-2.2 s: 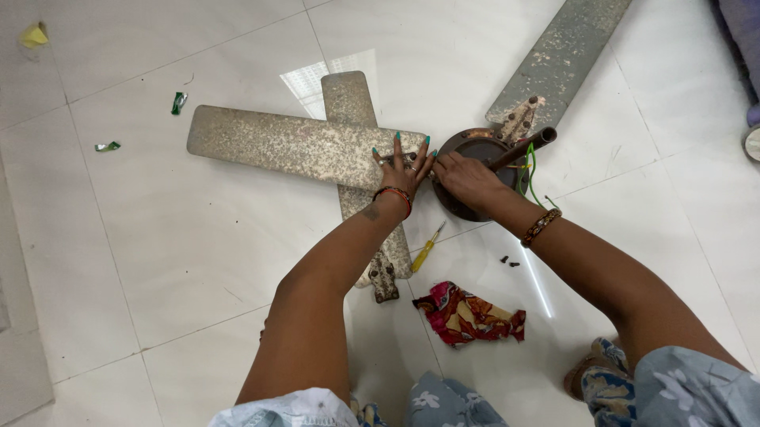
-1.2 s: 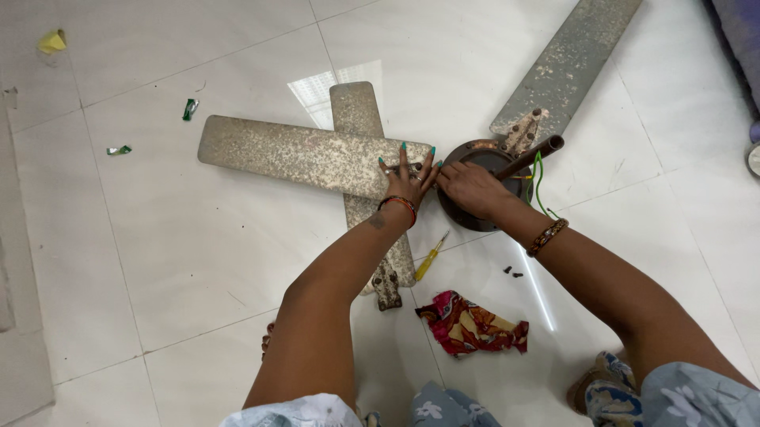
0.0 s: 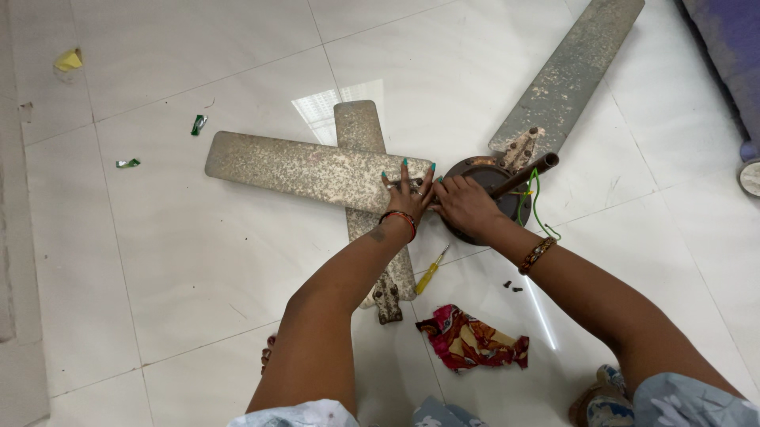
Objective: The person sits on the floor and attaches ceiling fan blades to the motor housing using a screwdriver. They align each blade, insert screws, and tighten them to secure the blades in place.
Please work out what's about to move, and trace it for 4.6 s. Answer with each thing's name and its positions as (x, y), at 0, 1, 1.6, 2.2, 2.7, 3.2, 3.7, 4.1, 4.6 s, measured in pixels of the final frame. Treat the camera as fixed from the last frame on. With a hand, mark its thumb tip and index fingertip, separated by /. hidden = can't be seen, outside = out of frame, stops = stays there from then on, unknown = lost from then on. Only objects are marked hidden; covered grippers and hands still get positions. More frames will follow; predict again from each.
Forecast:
speckled fan blade: (318, 173) (318, 173) (321, 172) (320, 183) stops
right hand: (436, 208)/(443, 192) (449, 209)/(445, 196) (449, 202)/(441, 194) (451, 206)/(444, 193) (443, 204)/(444, 193) (451, 207)/(445, 198) stops

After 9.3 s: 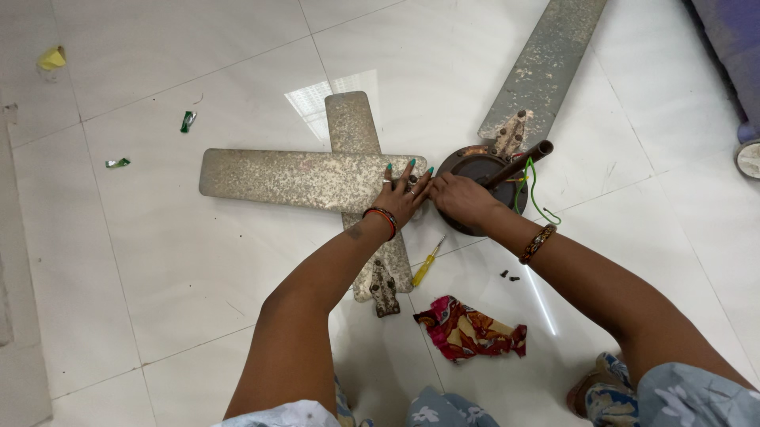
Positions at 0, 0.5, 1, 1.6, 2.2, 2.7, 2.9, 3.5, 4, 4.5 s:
speckled fan blade: (312, 180) (312, 181) (313, 181) (317, 171) (317, 168) (317, 173) (317, 173) (356, 98) (391, 76) (431, 60)
speckled fan blade: (356, 217) (356, 217) (356, 217) (356, 217) (356, 217) (366, 223) (367, 225) (359, 219) (301, 226) (309, 227)
left hand: (403, 212)/(431, 184) (409, 207)/(432, 182) (406, 208)/(434, 182) (406, 207)/(435, 184) (405, 204)/(433, 183) (360, 263)/(406, 252) (363, 261)/(410, 255) (362, 291)/(404, 245) (354, 270)/(362, 206) (352, 223)/(357, 207)
right hand: (447, 203)/(441, 191) (445, 201)/(444, 190) (451, 197)/(441, 187) (446, 196)/(440, 188) (440, 193)/(443, 185) (466, 271)/(477, 251) (483, 247)/(508, 201) (476, 231)/(499, 194) (476, 223)/(494, 191) (467, 218)/(490, 187)

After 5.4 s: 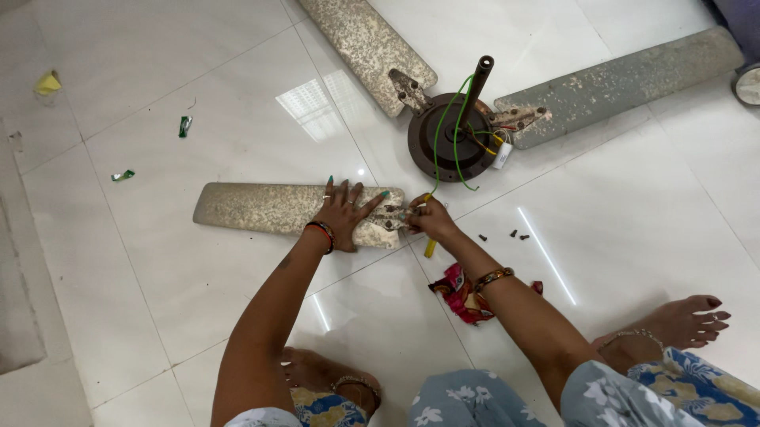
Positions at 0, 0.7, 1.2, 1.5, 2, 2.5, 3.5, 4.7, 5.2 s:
speckled fan blade: (362, 39) (360, 39) (425, 40) (418, 29) stops
speckled fan blade: (298, 212) (298, 214) (302, 232) (305, 235) (310, 239) stops
small dark screw: (513, 234) (513, 234) (513, 234) (501, 223) (481, 206) (459, 188) hidden hidden hidden
left hand: (355, 251)/(384, 194) (373, 231)/(383, 170) (382, 222)/(384, 162) (383, 218)/(380, 159) (387, 220)/(378, 161) stops
right hand: (404, 214)/(410, 206) (485, 150)/(484, 109) (469, 158)/(493, 125) (493, 211)/(495, 198) (487, 226)/(494, 213) (455, 193)/(456, 187) (422, 153)/(412, 149) (409, 153)/(415, 144) (420, 159)/(412, 148)

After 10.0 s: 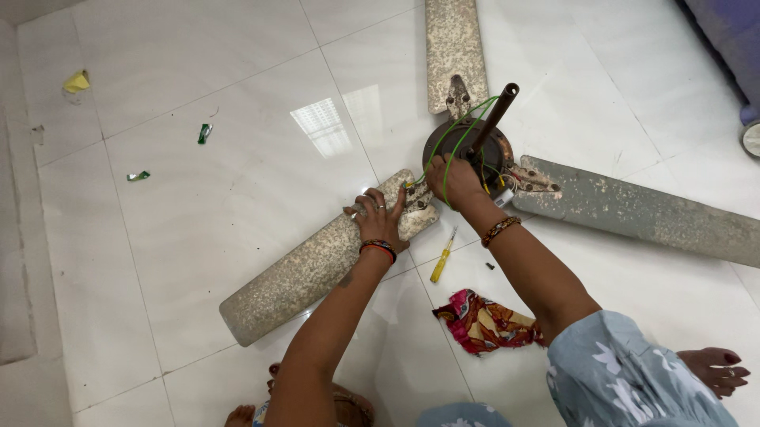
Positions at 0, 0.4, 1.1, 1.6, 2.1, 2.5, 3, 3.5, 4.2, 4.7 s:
small dark screw: (489, 266) (489, 266) (489, 266) (489, 266) (488, 260) (487, 256) (485, 251) hidden hidden hidden
right hand: (429, 181)/(436, 173) (428, 182)/(434, 174) (429, 182)/(435, 174) (493, 225)/(498, 223) (500, 282)/(496, 267) (494, 283)/(492, 266) (487, 261)/(484, 252) (459, 193)/(454, 187) (454, 191)/(450, 186) (451, 197)/(455, 189)

